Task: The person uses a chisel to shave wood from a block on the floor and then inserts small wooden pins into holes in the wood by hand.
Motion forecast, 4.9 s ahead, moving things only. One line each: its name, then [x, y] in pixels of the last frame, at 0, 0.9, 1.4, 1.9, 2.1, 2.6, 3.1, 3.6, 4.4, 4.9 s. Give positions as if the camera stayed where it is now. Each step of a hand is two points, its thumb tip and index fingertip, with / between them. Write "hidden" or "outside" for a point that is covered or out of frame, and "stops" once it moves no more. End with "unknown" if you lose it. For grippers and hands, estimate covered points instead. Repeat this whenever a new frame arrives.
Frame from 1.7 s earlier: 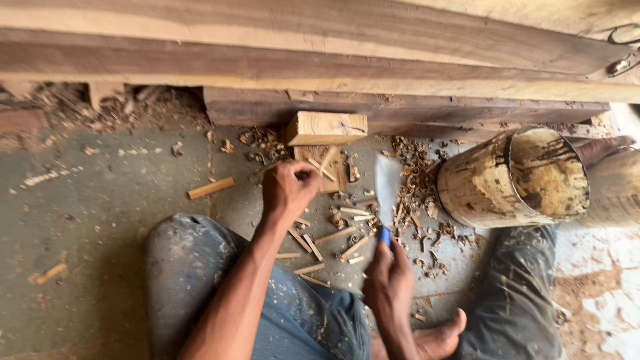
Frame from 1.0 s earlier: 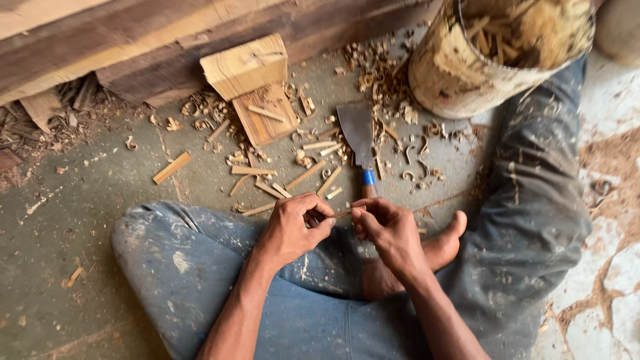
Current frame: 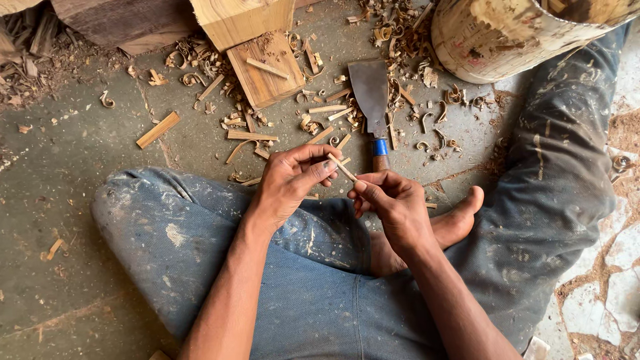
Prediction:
thin wooden pin: [343, 168] [370, 172] [411, 179] [408, 189] [409, 191] [410, 192] [405, 189] [406, 181] [399, 174] [318, 78]
flat pale wooden stick: [267, 68] [267, 68] hidden hidden hidden [330, 74] [200, 70] [279, 84] [258, 66] [296, 84]
left hand: [333, 166]/[339, 155] [325, 115]/[305, 90] [322, 72]/[304, 34] [319, 83]/[324, 68] [344, 91]/[346, 80] [342, 74]/[339, 64] [225, 88]/[221, 75] [296, 92]/[280, 70] [264, 70]/[263, 63] [290, 92]/[283, 86]
right hand: [362, 184]/[357, 184] [381, 191]/[370, 191] [422, 196]/[409, 197] [421, 207]/[406, 212] [420, 208]/[405, 212] [422, 208]/[406, 211] [417, 205]/[403, 213] [415, 198]/[401, 204] [406, 188]/[400, 184] [322, 93]/[332, 92]

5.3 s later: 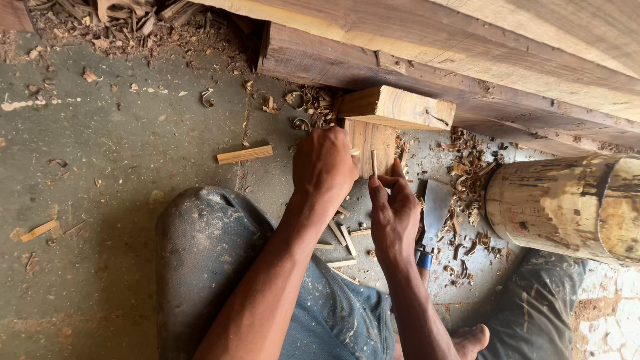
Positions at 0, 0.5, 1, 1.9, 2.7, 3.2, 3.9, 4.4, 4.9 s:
wide chisel with blue-banded wooden handle: [426, 250] [426, 250] [426, 250] [426, 250] [426, 250] [426, 250] [426, 250] [426, 250] [422, 229]
thin wooden pin: [374, 165] [406, 182] [390, 163] [374, 145] [358, 118] [355, 113] stops
flat pale wooden stick: [353, 152] [358, 147] [362, 143] hidden [348, 127] [348, 132] [358, 130] stops
left hand: [343, 151]/[342, 148] [356, 131]/[364, 111] [345, 139]/[352, 137] [356, 128]/[352, 130] [340, 137]/[335, 117] [339, 129]/[346, 125] [352, 137]/[338, 109] [353, 131]/[337, 109] [351, 133]/[327, 107]
right hand: [373, 181]/[374, 180] [404, 197]/[404, 191] [395, 179]/[396, 175] [379, 150]/[388, 138] [369, 141]/[378, 121] [359, 136]/[358, 121] [380, 146]/[387, 123] [411, 275]/[433, 273] [395, 285]/[399, 262]

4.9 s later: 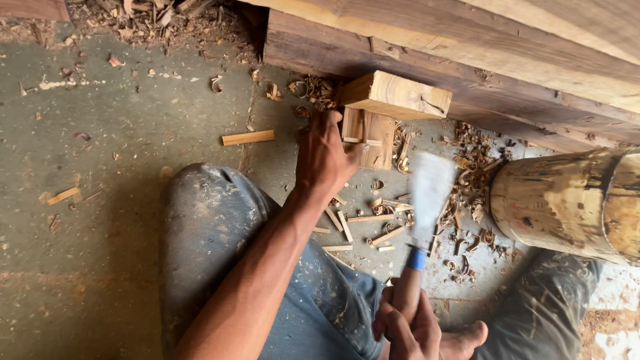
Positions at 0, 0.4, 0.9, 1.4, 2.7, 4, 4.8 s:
wide chisel with blue-banded wooden handle: [419, 248] [380, 205] [382, 202] [388, 196] [379, 207] [383, 202] [383, 186]
right hand: [388, 303]/[393, 280] [380, 255]/[393, 229] [381, 245]/[395, 217] [388, 241]/[400, 212] [370, 245]/[389, 217] [371, 246]/[389, 217] [374, 237]/[390, 209]

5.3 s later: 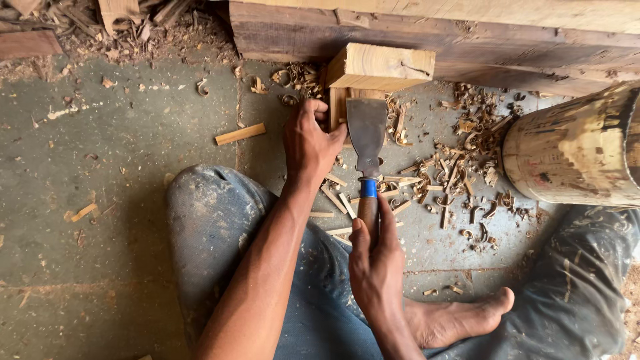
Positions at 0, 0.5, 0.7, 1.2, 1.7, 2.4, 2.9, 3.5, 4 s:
wide chisel with blue-banded wooden handle: [369, 178] [371, 184] [371, 167] [374, 183] [356, 195] [371, 205] [372, 201] [381, 191] [381, 181]
left hand: [344, 124]/[323, 107] [342, 122]/[321, 103] [344, 127]/[321, 109] [336, 125]/[318, 108] [305, 110]/[315, 109] [337, 127]/[341, 119] [322, 132]/[335, 122] [342, 125]/[327, 112] [344, 123]/[327, 115]
right hand: [365, 225]/[384, 197] [363, 220]/[383, 195] [366, 213]/[384, 191] [369, 229]/[380, 205] [363, 240]/[362, 223] [382, 250]/[375, 236] [381, 243]/[376, 231] [383, 232]/[394, 202] [382, 223]/[395, 193]

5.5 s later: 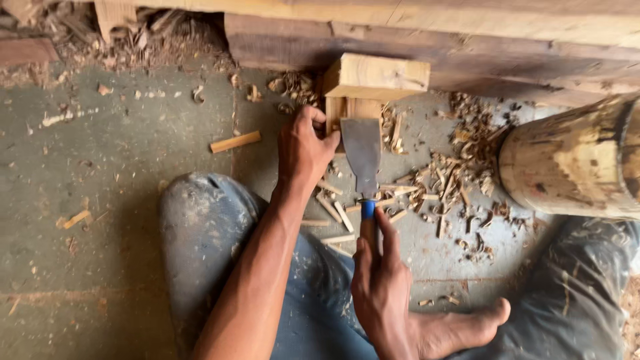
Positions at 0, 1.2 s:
wide chisel with blue-banded wooden handle: [367, 198] [368, 185]

